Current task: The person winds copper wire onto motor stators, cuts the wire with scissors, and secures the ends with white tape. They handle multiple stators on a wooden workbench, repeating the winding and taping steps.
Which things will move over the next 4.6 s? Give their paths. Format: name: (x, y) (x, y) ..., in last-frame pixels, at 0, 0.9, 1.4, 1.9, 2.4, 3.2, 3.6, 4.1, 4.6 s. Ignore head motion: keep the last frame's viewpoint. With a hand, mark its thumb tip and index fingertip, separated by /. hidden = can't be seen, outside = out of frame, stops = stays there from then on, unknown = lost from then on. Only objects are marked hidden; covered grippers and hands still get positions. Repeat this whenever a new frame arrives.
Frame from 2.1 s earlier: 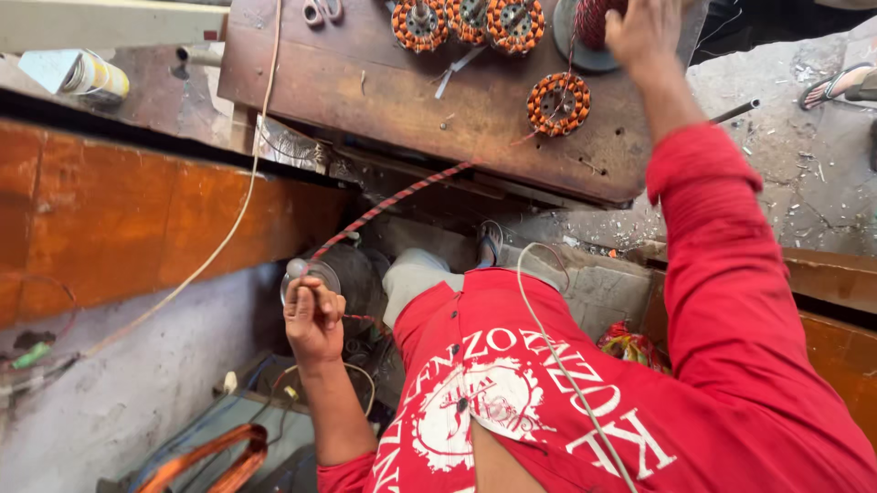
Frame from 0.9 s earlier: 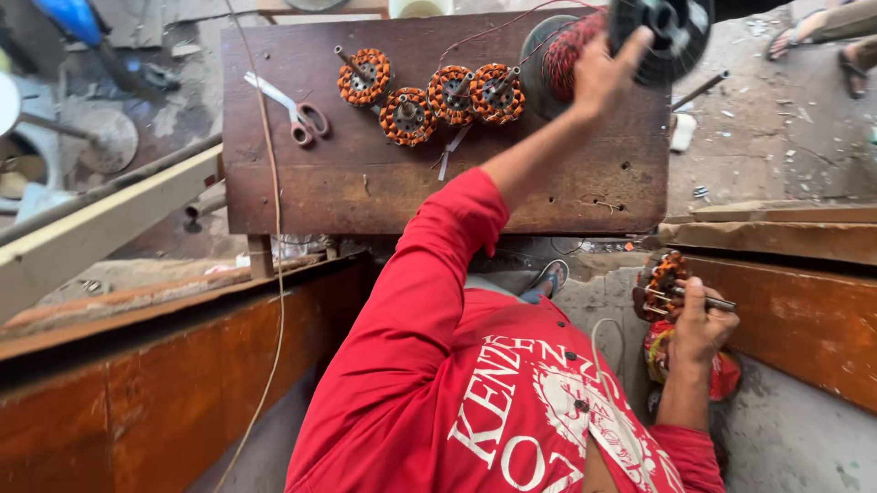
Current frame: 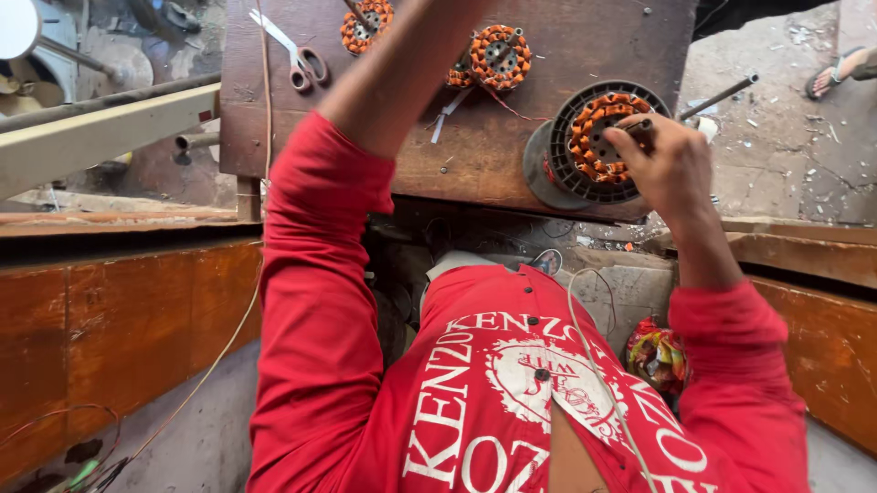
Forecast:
copper-wound stator with shaft: (610, 137) (592, 85) stops
bundle of twisted red-black wire: (504, 104) (470, 252) (511, 233) (636, 135) (600, 70) (482, 162) (489, 172) (483, 188) (431, 177)
left hand: outside (459, 309)/(440, 312) (443, 238)/(432, 245) (624, 98)/(625, 100) (634, 28)/(631, 23) (454, 158)/(472, 139) (450, 154)/(461, 145) (441, 150)/(454, 151) (413, 191)/(430, 189)
right hand: (615, 132)/(632, 126) (622, 140)/(653, 118) (588, 235)/(589, 217) (636, 161)/(640, 147) (596, 116)/(596, 91) (503, 202)/(499, 190) (518, 216)/(515, 203) (512, 226)/(508, 210) (434, 189)/(429, 178)

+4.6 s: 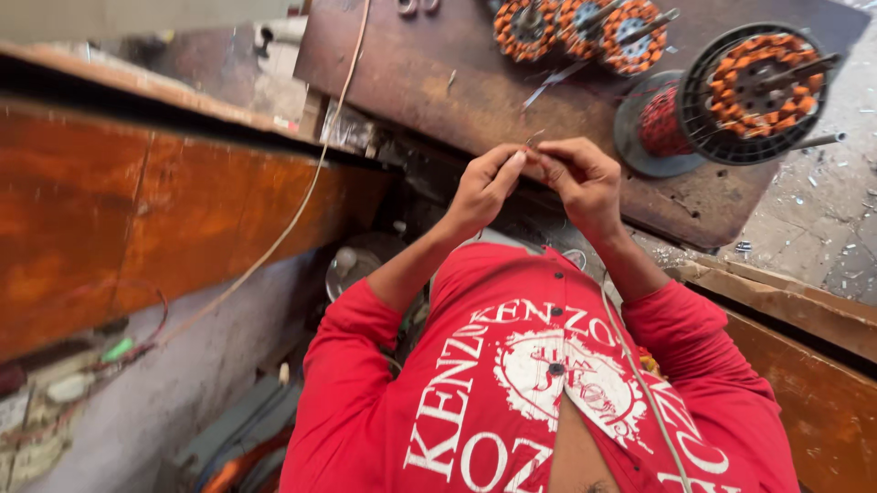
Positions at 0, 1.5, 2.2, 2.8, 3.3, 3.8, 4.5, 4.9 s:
bundle of twisted red-black wire: (532, 151) (535, 172) (526, 145) (552, 127) (556, 176) (566, 177) (583, 180) (527, 188)
left hand: (520, 159)/(537, 162) (509, 141)/(526, 144) (470, 94)/(487, 87) (569, 149)/(586, 140) (544, 108)/(556, 118) outside (569, 170)/(581, 176) (512, 160)/(526, 170)
right hand: (543, 162)/(542, 150) (552, 174)/(552, 160) (566, 179)/(565, 166) (586, 156)/(587, 143) (577, 218)/(573, 208) (743, 228)/(752, 218) (590, 205)/(597, 182) (531, 197)/(534, 184)

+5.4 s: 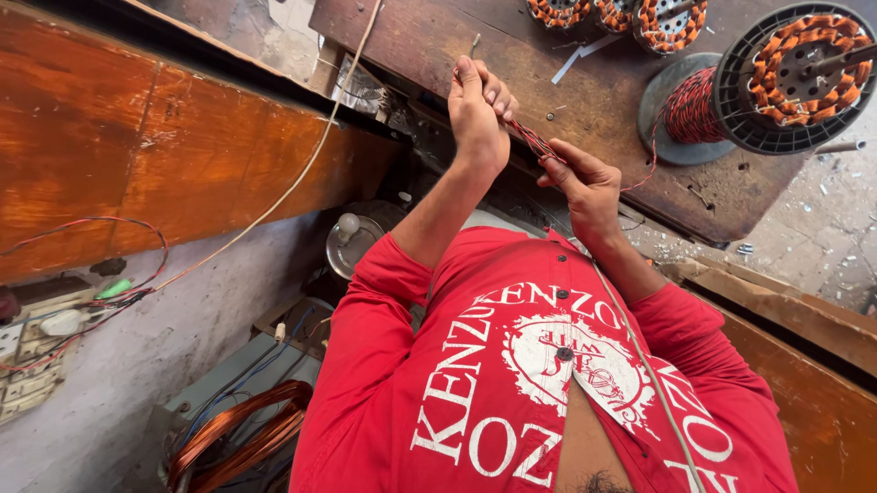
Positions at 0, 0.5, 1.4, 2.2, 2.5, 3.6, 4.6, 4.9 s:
pink-handled scissors: outside outside outside outside outside (554, 141) (543, 125) (539, 120)
bundle of twisted red-black wire: (528, 136) (527, 133) (598, 161) (497, 128) (495, 127) (492, 137) (532, 62) (536, 66)
left hand: (458, 58)/(481, 78) (461, 57)/(484, 78) (601, 108)/(612, 113) (560, 119)/(556, 124) (558, 119)/(552, 125) (538, 137)/(541, 134) (504, 20)/(554, 67) (508, 22)/(556, 77)
right hand: (551, 166)/(553, 143) (556, 155)/(555, 142) (611, 202)/(615, 190) outside outside (535, 179)/(542, 162) (525, 180)/(521, 163) (518, 171)/(515, 153)

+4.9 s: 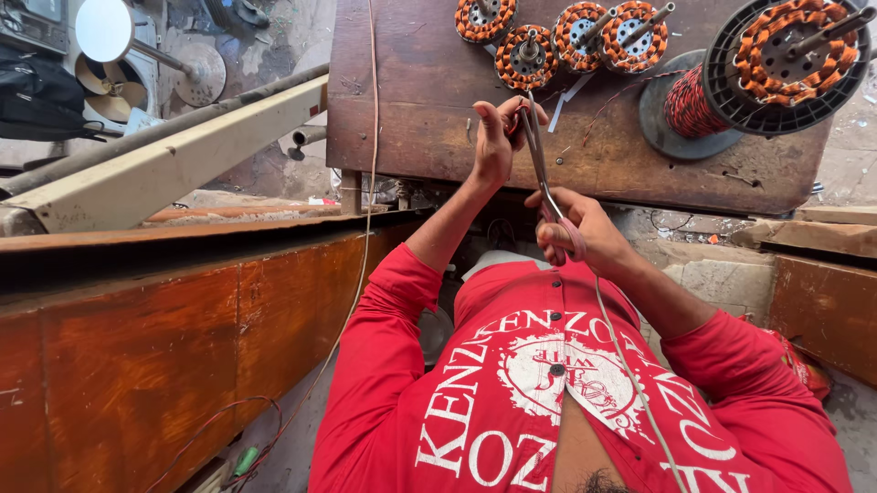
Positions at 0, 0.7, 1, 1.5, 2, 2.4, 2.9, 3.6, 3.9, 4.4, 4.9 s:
pink-handled scissors: (543, 181) (555, 177) (567, 217) (549, 187) (550, 179) (560, 138) (554, 138) (581, 216) (550, 232) (513, 209) (516, 227)
bundle of twisted red-black wire: (518, 126) (539, 166) (529, 155) (531, 168) (529, 171) (521, 207) (509, 217) (496, 166) (490, 161) (510, 176) (488, 133)
left hand: (478, 106)/(540, 124) (505, 145)/(552, 165) (476, 99)/(531, 139) (503, 125)/(541, 169) (505, 134)/(532, 168) (522, 131)/(537, 183) (531, 146)/(530, 189) (429, 58)/(456, 110) (446, 48)/(446, 92) (496, 76)/(497, 113) (405, 59)/(430, 87)
right hand: (542, 229)/(531, 207) (550, 219)/(538, 197) (572, 274)/(553, 239) (557, 243)/(535, 212) (546, 244)/(539, 202) (547, 180)/(565, 136) (547, 183)/(552, 143) (572, 263)/(566, 211) (555, 288)/(541, 228) (513, 274)/(510, 205) (527, 287)/(518, 231)

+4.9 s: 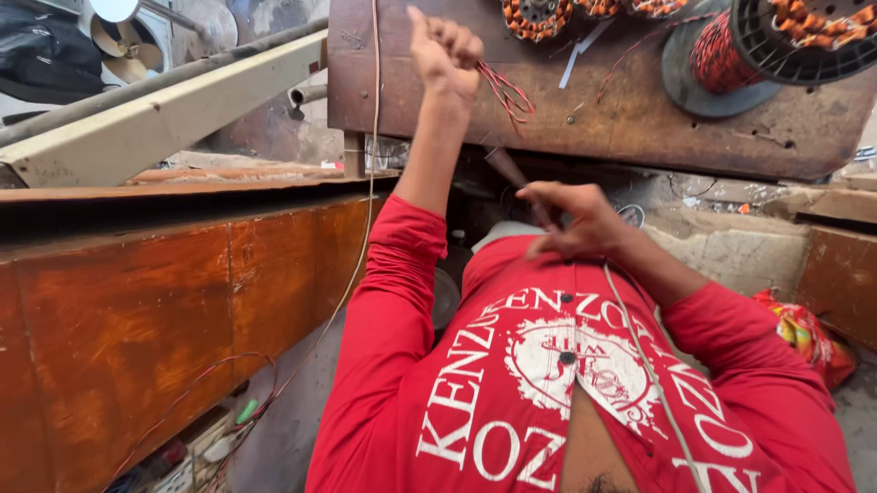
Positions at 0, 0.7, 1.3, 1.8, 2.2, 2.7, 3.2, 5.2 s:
black spool of red-black wire: (743, 48) (743, 48) (743, 48) (743, 48) (743, 48) (743, 48) (747, 31) (726, 55)
copper-wound stator with shaft: (825, 14) (825, 14) (825, 14) (825, 14) (825, 14) (825, 14) outside (731, 22)
pink-handled scissors: (525, 189) (545, 139) (567, 126) (613, 121) stops
bundle of twisted red-black wire: (499, 85) (519, 88) (512, 137) (525, 185) (584, 143) outside outside (823, 65)
left hand: (409, 1)/(436, 33) (432, 8)/(454, 54) (437, 65)/(456, 102) (533, 92)/(520, 131) (565, 44)/(553, 97) (655, 18)/(660, 25) (674, 21)/(680, 26) outside
right hand: (531, 251)/(525, 192) (564, 219)/(522, 148) (547, 191)/(544, 139) (553, 154)/(565, 109) (574, 146)/(571, 163) outside/(856, 16) (798, 20)/(774, 26) (836, 79)/(823, 85)

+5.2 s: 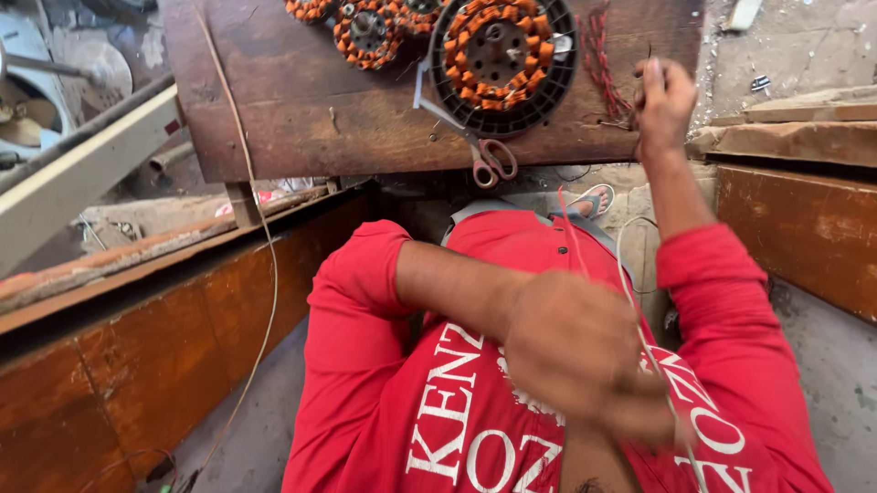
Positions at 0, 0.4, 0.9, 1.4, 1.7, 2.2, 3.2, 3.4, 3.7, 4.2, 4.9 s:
copper-wound stator with shaft: (497, 52) (497, 52) (485, 92) (490, 87) (497, 100) (504, 82) stops
short red wire piece: (573, 240) (488, 268) (473, 272) (477, 259) (461, 219) (474, 165) (512, 154) (510, 150) (511, 151) (511, 154) (513, 162)
left hand: (606, 371)/(632, 377) (494, 474)/(513, 465) (464, 460)/(478, 449) (460, 438)/(472, 434) (517, 255)/(532, 240) (507, 162)/(501, 144) (497, 167)/(504, 141) stops
right hand: (651, 70)/(642, 77) (570, 31)/(572, 21) (503, 81)/(497, 77) (498, 153)/(479, 141) (496, 147)/(498, 115) (516, 156)/(526, 132) (517, 161)/(521, 161) (516, 158)/(522, 156) (517, 152)/(519, 156) (520, 149)/(524, 153) (525, 168)/(526, 169)

